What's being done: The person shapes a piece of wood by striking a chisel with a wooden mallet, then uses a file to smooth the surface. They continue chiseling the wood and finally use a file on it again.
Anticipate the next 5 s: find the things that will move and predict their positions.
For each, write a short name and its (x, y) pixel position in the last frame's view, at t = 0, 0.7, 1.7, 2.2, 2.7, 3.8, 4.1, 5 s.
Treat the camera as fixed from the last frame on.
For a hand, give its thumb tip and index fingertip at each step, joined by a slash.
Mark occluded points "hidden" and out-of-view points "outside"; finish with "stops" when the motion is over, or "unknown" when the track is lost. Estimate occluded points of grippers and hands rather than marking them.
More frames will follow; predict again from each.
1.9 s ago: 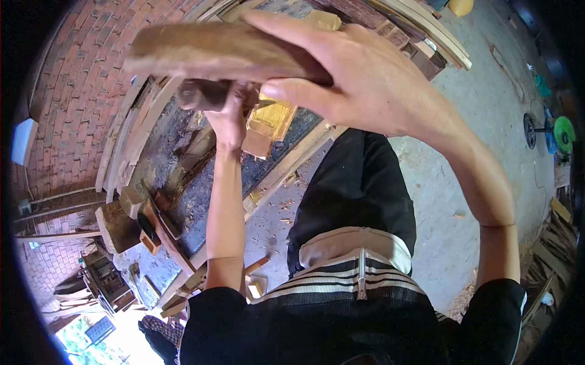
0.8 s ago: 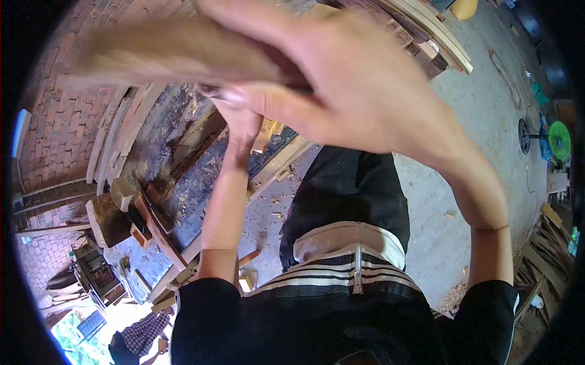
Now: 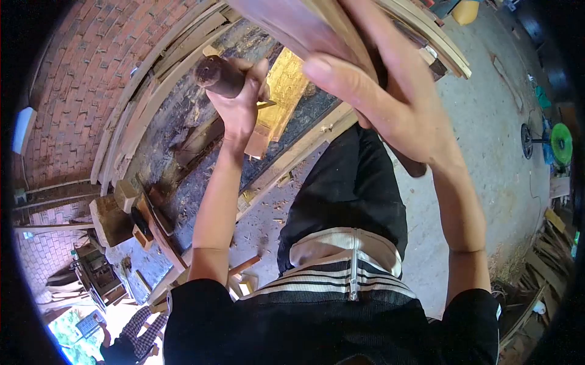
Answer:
wooden-handled chisel: (236, 84) (228, 85) (212, 95) (245, 91) (221, 101) (227, 87) (242, 85) (227, 83)
wooden mallet: (343, 50) (350, 85) (322, 69) (405, 153) (276, 87) (298, 70) (341, 87) (314, 67)
left hand: (262, 67)/(254, 72) (253, 58)/(246, 72) (217, 65)/(217, 77) (272, 72)/(255, 72) (242, 85)/(218, 67) (237, 65)/(228, 65) (257, 58)/(249, 70) (244, 62)/(240, 70)
right hand: (310, 77)/outside (346, 106)/(358, 60) (316, 108)/(323, 33) (298, 87)/outside (278, 120)/(273, 59) (292, 111)/(290, 48) (336, 113)/(345, 49) (308, 104)/(310, 27)

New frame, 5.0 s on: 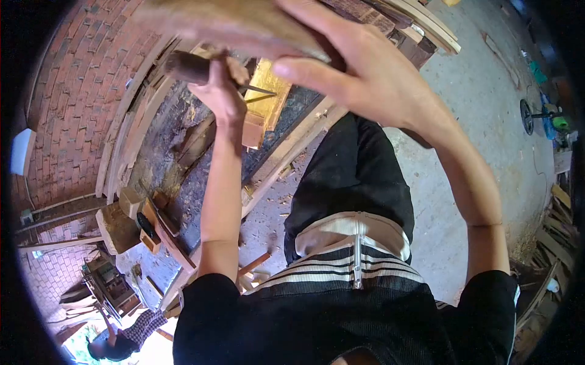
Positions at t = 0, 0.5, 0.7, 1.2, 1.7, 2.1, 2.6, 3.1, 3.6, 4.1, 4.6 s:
wooden-handled chisel: (215, 75) (234, 70) (232, 80) (213, 77) (221, 79) (211, 74) (226, 71) (180, 93) (177, 118) (209, 71) (336, 103)
wooden mallet: (288, 41) (381, 69) (262, 52) (324, 43) (271, 44) (307, 32) (227, 25) (328, 71) (350, 103) (371, 113) (389, 133)
left hand: (229, 53)/(226, 61) (258, 48)/(250, 57) (252, 48)/(243, 49) (215, 45)/(215, 62) (239, 53)/(222, 55) (222, 48)/(218, 59) (255, 57)/(247, 55) (172, 66)/(178, 82) (179, 91)/(180, 97) (229, 42)/(223, 51) (353, 113)/(358, 94)
right hand: (285, 74)/(281, 8) (293, 32)/outside (281, 82)/(262, 19) (305, 66)/outside (280, 78)/(268, 15) (261, 37)/outside (215, 46)/outside (325, 95)/(331, 40) (348, 122)/(358, 82) (366, 127)/(376, 99) (376, 130)/(385, 108)

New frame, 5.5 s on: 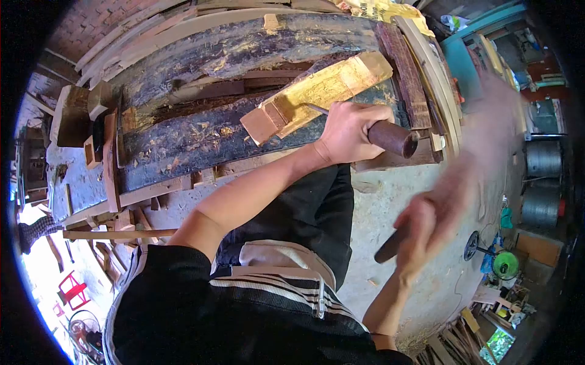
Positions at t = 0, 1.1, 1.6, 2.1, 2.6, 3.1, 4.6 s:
wooden-handled chisel: (366, 130) (326, 40) (321, 41) (343, 51) (353, 55) (359, 56) (326, 51)
wooden mallet: (452, 182) (421, 183) (418, 192) (413, 192) (412, 197) (407, 198) (389, 170)
left hand: (386, 141)/(383, 129) (363, 43)/(338, 34) (355, 22)/(337, 36) (376, 45)/(361, 45) (386, 64)/(363, 45) (385, 66)/(372, 52) (358, 49)/(345, 52)
right hand: (420, 200)/(434, 178) (402, 203)/(429, 179) (400, 212)/(425, 187) (395, 208)/(420, 186) (393, 213)/(418, 191) (390, 211)/(413, 189) (381, 182)/(399, 160)

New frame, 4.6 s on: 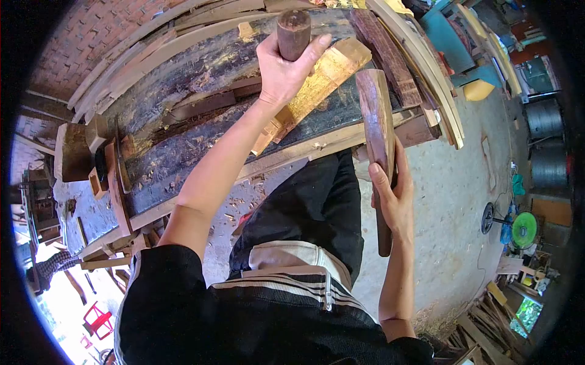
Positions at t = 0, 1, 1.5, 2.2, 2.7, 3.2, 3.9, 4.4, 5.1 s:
wooden-handled chisel: (292, 47) (300, 71) (263, 53) (283, 63) (270, 59) (280, 68) (259, 91) (335, 167) (301, 83)
wooden mallet: (380, 151) (376, 61) (391, 112) (357, 63) (381, 100) (343, 67) (374, 150) (382, 165) (409, 130)
left hand: (322, 38)/(311, 44) (325, 82)/(314, 64) (284, 37)/(280, 42) (319, 65)/(313, 54) (288, 41)/(283, 45) (310, 56)/(302, 49) (290, 77)/(277, 72) (363, 178)/(350, 168) (335, 85)/(323, 82)
right hand: (372, 164)/(389, 140) (344, 91)/(367, 14) (380, 121)/(399, 86) (347, 99)/(366, 33) (371, 117)/(395, 77) (342, 104)/(365, 47) (367, 167)/(387, 139) (372, 180)/(387, 159) (397, 149)/(412, 114)

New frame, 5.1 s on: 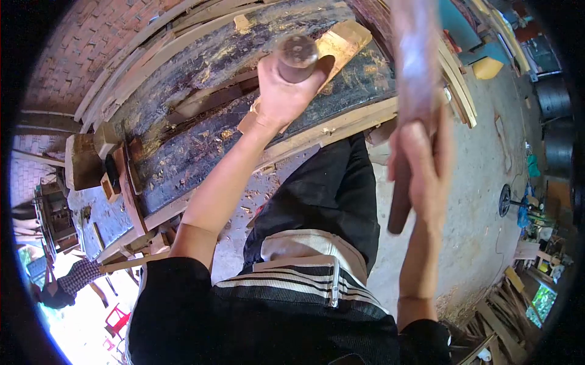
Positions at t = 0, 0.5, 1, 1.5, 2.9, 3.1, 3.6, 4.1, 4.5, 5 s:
wooden-handled chisel: (296, 66) (316, 86) (253, 34) (309, 43) (261, 49) (258, 48) (270, 35) (266, 38) (273, 36) (262, 45)
wooden mallet: (414, 105) (405, 71) (402, 108) (455, 55) (403, 133) (403, 136) (397, 137) (381, 99) (441, 82) (315, 9)
left hand: (332, 65)/(319, 63) (347, 95)/(340, 79) (274, 13)/(270, 16) (337, 49)/(326, 45) (286, 26)/(271, 27) (271, 26)/(253, 20) (289, 5)/(281, 16) (285, 12)/(280, 16) (297, 16)/(293, 21) (275, 16)/(274, 20)
right hand: (402, 125)/(417, 89) (391, 111)/(424, 29) (390, 137)/(413, 96) (413, 69)/(436, 19) (395, 151)/(412, 122) (396, 152)/(411, 123) (386, 155)/(402, 125) (372, 122)/(394, 86) outside (313, 37)/outside

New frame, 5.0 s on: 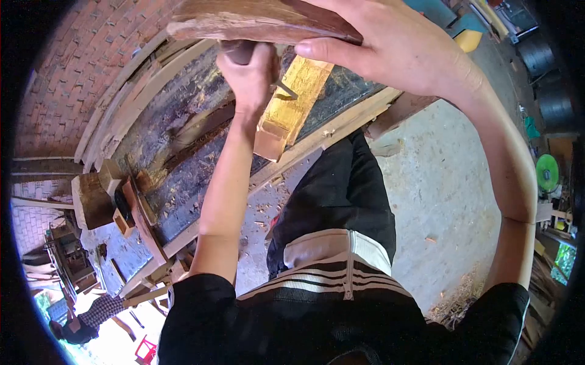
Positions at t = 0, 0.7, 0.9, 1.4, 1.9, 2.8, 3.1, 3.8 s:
wooden-handled chisel: (254, 62) (238, 78) (234, 68) (249, 66) (254, 70) (255, 71) (267, 65) (247, 79)
wooden mallet: (302, 23) (377, 50) (373, 51) (386, 55) (391, 51) (387, 50) (439, 80) (385, 49)
yellow wood workpiece: (300, 87) (309, 88) (320, 90) stops
left hand: (262, 33)/(261, 36) (211, 49)/(217, 54) (209, 38)/(214, 46) (237, 35)/(239, 37) (239, 33)/(245, 38) (243, 38)/(250, 35) (275, 33)/(267, 44) (223, 48)/(223, 55)
right hand: (306, 51)/(302, 3) (364, 65)/(367, 17) (360, 61)/(372, 19) (371, 54)/(380, 18) (370, 56)/(381, 13) (377, 51)/(374, 17) (342, 15)/outside (367, 66)/(357, 17)

